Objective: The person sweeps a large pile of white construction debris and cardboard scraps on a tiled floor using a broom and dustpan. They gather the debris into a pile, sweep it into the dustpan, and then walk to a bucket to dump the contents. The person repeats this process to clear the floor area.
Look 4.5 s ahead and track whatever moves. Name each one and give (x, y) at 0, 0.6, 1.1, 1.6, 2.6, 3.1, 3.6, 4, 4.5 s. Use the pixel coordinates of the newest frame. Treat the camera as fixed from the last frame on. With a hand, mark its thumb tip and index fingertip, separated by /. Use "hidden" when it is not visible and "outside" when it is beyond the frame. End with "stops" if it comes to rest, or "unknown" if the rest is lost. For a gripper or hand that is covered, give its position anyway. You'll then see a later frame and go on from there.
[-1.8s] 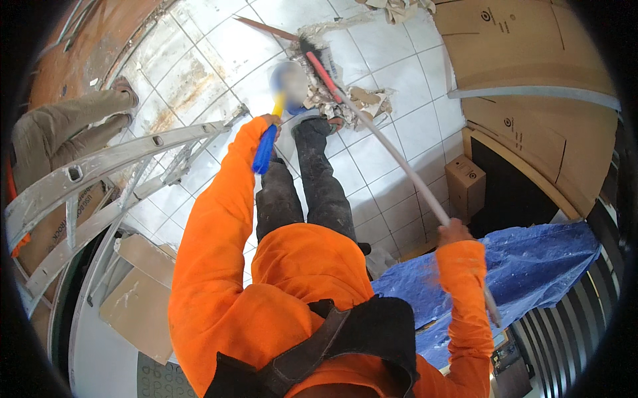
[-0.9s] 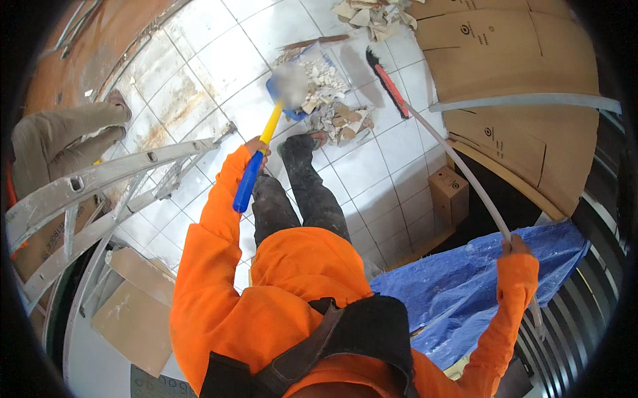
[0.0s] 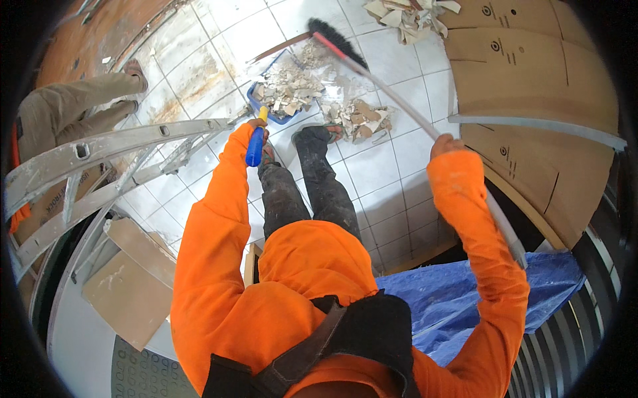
red broom with black bristles and gray handle: (401, 101) (367, 141) (437, 165) (474, 149) outside hidden hidden hidden hidden
blue dustpan with yellow and blue handle: (274, 101) (275, 103) (284, 98) (329, 54) hidden hidden hidden hidden hidden
pile of white plaster debris: (289, 86) (282, 91) (302, 80) (351, 26) hidden hidden hidden hidden hidden
thin brown wooden strip: (282, 46) (249, 62) (248, 60) (248, 60) hidden hidden hidden hidden hidden
left hand: (262, 123)/(265, 128) (269, 128)/(270, 131) (251, 162)/(255, 156) (279, 124)/(285, 124) unknown
right hand: (440, 150)/(447, 142) (436, 218)/(446, 217) (515, 340)/(518, 336) (508, 270)/(509, 273) outside unknown

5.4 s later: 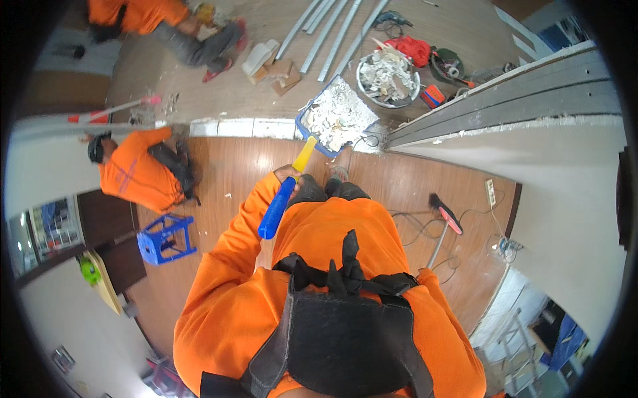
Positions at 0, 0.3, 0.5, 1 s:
red broom with black bristles and gray handle: (442, 237) (427, 236) (415, 231) (367, 219)
blue dustpan with yellow and blue handle: (327, 127) (356, 83) (372, 58) (386, 41)
pile of white plaster debris: (339, 113) (370, 76) (385, 56) (397, 46)
left hand: (298, 171)/(301, 176) (324, 100)/(325, 106) (349, 61)/(348, 65) (371, 36)/(372, 39)
right hand: (420, 267)/(420, 272) (399, 266)/(399, 273) (375, 254)/(373, 262) (316, 223)/(311, 226)

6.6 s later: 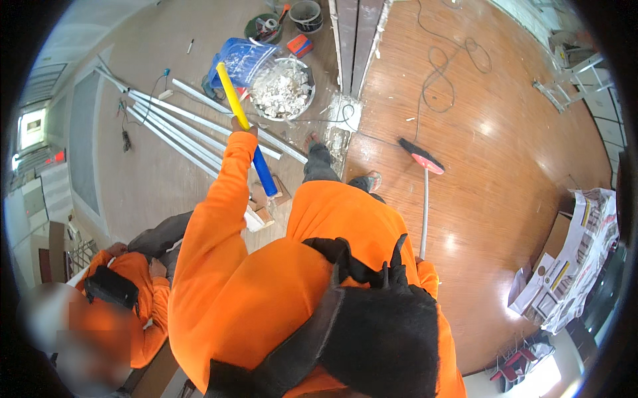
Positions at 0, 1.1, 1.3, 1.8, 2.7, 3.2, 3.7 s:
red broom with black bristles and gray handle: (426, 199) (497, 145) (519, 148) (529, 112) (538, 45) (528, 3) outside
blue dustpan with yellow and blue handle: (237, 68) (337, 148) (382, 135) (447, 79) (507, 10) outside outside
left hand: (253, 128)/(232, 117) (325, 167)/(326, 167) (368, 148)/(371, 150) (437, 88)/(438, 92) (505, 12)/(505, 15) outside outside
right hand: (416, 256)/(418, 264) (495, 215)/(495, 223) (511, 202)/(512, 209) (530, 155)/(529, 161) (557, 73)/(559, 80) (547, 25)/(549, 31) outside

